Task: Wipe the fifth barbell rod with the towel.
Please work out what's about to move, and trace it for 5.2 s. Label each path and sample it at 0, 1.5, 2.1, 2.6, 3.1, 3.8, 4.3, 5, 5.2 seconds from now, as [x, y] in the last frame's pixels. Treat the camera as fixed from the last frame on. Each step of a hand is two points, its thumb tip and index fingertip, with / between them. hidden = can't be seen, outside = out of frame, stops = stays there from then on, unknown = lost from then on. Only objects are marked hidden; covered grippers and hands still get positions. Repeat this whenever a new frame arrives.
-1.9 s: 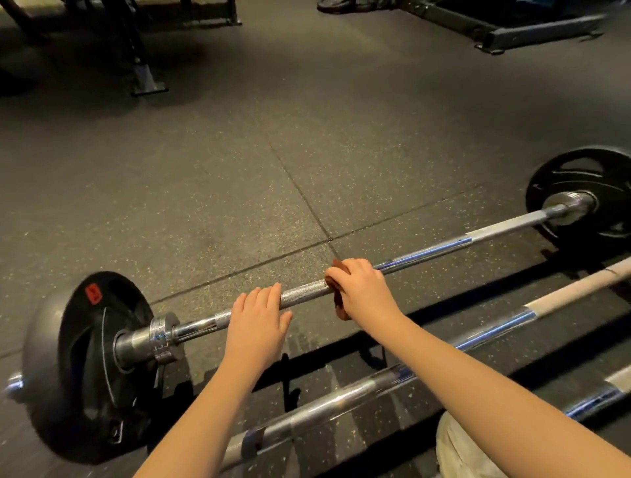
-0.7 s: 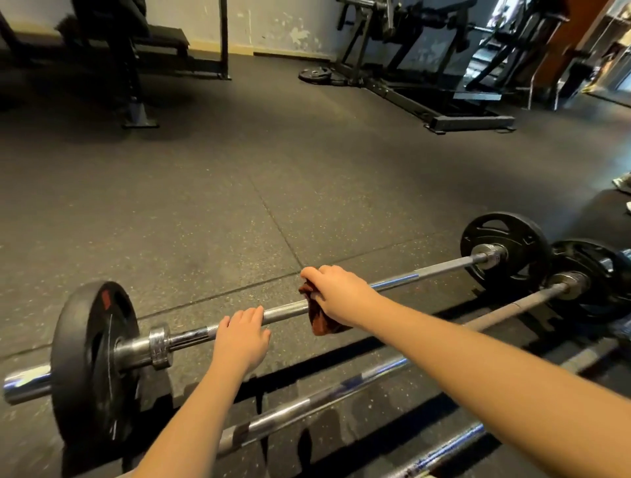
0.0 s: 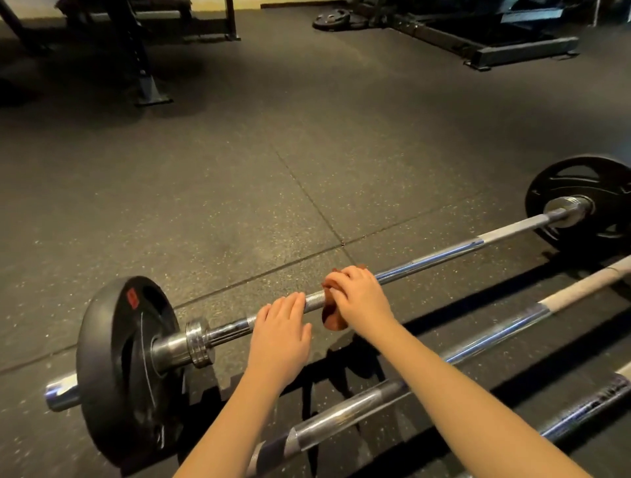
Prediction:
reddish-brown towel: [335, 301] [318, 304] [340, 297] [340, 293] [322, 308] [318, 300] [272, 314] [236, 336] [232, 342]
left hand: [309, 317]/[302, 287] [294, 327]/[284, 304] [297, 322]/[287, 293] [299, 322]/[287, 290] [298, 321]/[285, 287] [231, 342]/[205, 302] [212, 345]/[203, 296] [146, 308]/[137, 281] [149, 302]/[140, 279]
right hand: [332, 285]/[328, 281] [313, 298]/[312, 294] [345, 278]/[344, 278] [334, 285]/[333, 284] [322, 298]/[320, 290] [312, 296]/[308, 292] [263, 316]/[263, 304] [236, 329]/[229, 303] [217, 303]/[222, 303]

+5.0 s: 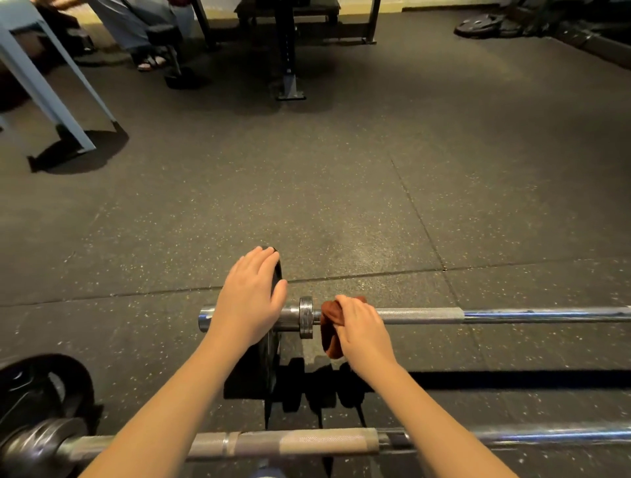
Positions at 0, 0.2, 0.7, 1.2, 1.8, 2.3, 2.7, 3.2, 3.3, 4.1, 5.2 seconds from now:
reddish-brown towel: [335, 323] [327, 327] [326, 326] [292, 326] [293, 316] [295, 311] [313, 318] [325, 323] [326, 323] [292, 309] [200, 298]
left hand: [284, 278]/[275, 254] [287, 274]/[277, 253] [279, 273]/[274, 252] [276, 270]/[273, 252] [262, 270]/[261, 246] [264, 273]/[263, 248] [265, 278]/[263, 252] [265, 277]/[263, 250] [266, 274]/[264, 249] [241, 293]/[244, 268] [197, 299]/[188, 284]
right hand: [336, 317]/[335, 293] [324, 290]/[326, 291] [323, 285]/[322, 290] [297, 308]/[295, 297] [292, 290]/[297, 286] [290, 289]/[296, 287] [321, 295]/[318, 294] [325, 321]/[323, 309] [326, 299]/[326, 300] [287, 276]/[287, 267] [244, 267]/[245, 248]

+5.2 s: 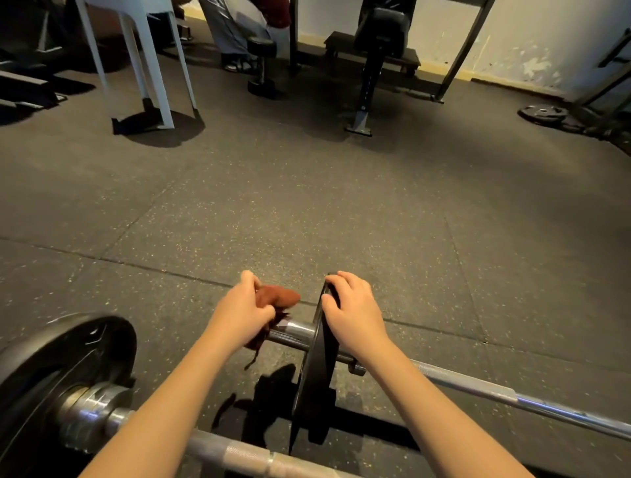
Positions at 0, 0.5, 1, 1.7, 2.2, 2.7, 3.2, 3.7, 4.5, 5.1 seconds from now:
reddish-brown towel: [270, 306] [291, 316] [287, 315] [292, 318] [289, 320] [303, 323] [301, 321] [280, 319] [287, 318] [287, 327]
left hand: [268, 306]/[262, 289] [302, 310]/[299, 310] [290, 295]/[291, 297] [294, 316]/[296, 310] [294, 310]/[293, 305] [304, 346]/[308, 327] [299, 334]/[302, 318] [280, 317]/[281, 303] [292, 329]/[286, 310] [288, 308]/[293, 293]
right hand: [327, 291]/[327, 271] [330, 279]/[325, 276] [329, 283]/[329, 271] [326, 288]/[327, 274] [328, 291]/[328, 275] [332, 292]/[330, 273] [334, 291]/[331, 273] [331, 294]/[328, 273] [332, 293]/[328, 272] [344, 308]/[333, 284]

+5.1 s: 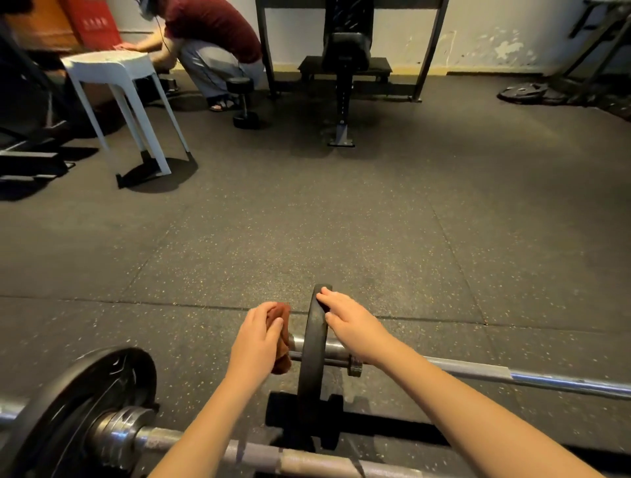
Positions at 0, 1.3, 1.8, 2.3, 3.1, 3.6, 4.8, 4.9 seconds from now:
reddish-brown towel: [280, 335] [356, 335] [362, 349] [361, 365] [385, 365] [412, 364] [403, 369] [416, 367]
left hand: [278, 318]/[282, 304] [347, 317]/[337, 305] [345, 317]/[338, 304] [348, 315]/[336, 305] [363, 324]/[340, 311] [364, 333]/[345, 315] [369, 335]/[349, 317] [369, 336]/[352, 318]
right hand: [327, 310]/[317, 290] [343, 330]/[344, 323] [369, 332]/[367, 326] [366, 341]/[363, 340] [382, 348]/[386, 336] [417, 346]/[417, 340] [411, 356]/[405, 338] [427, 359]/[424, 340]

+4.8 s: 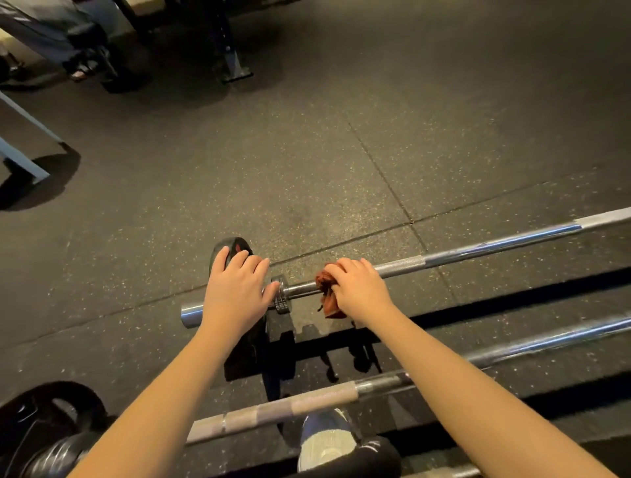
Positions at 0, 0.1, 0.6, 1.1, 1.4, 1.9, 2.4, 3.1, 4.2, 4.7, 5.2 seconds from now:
reddish-brown towel: [330, 295] [342, 288] [366, 273] [369, 281] [375, 278] [385, 276] [406, 265] [415, 270] [437, 263] [451, 260] [446, 259]
left hand: [277, 281]/[261, 269] [279, 281]/[265, 268] [328, 288]/[320, 262] [336, 283]/[324, 270] [342, 282]/[330, 259] [351, 292]/[339, 274] [350, 279]/[335, 269] [354, 281]/[338, 268] [392, 278]/[370, 255] [396, 279]/[373, 261] [423, 270]/[399, 248]
right hand: [333, 281]/[326, 266] [348, 277]/[344, 261] [365, 291]/[360, 276] [373, 279]/[366, 267] [374, 274]/[369, 264] [384, 259]/[380, 253] [408, 249]/[406, 249] [417, 255]/[414, 254] [439, 257]/[427, 241] [454, 260]/[443, 238] [446, 257]/[436, 241]

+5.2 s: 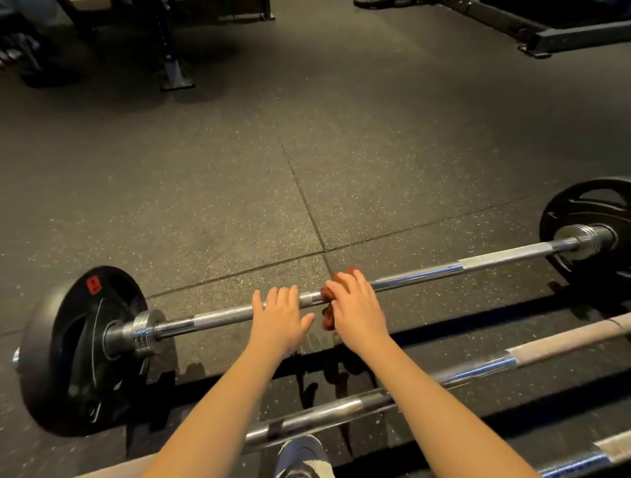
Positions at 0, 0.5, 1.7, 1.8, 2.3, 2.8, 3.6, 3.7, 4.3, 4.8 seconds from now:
reddish-brown towel: [334, 299] [348, 303] [395, 289] [394, 286] [382, 292] [397, 280] [424, 283] [439, 284] [445, 265] [455, 273]
left hand: [312, 308]/[294, 283] [312, 312]/[294, 283] [358, 308]/[336, 279] [357, 309]/[337, 276] [357, 307]/[337, 281] [377, 299]/[356, 271] [405, 302]/[381, 284] [405, 304]/[378, 286] [405, 299]/[383, 259] [405, 297]/[379, 258]
right hand: [333, 297]/[327, 279] [351, 281]/[346, 275] [401, 270]/[396, 261] [395, 274]/[392, 267] [383, 282]/[377, 272] [400, 278]/[391, 278] [425, 271]/[421, 275] [444, 263]/[439, 270] [440, 268]/[438, 264] [455, 266]/[445, 255]

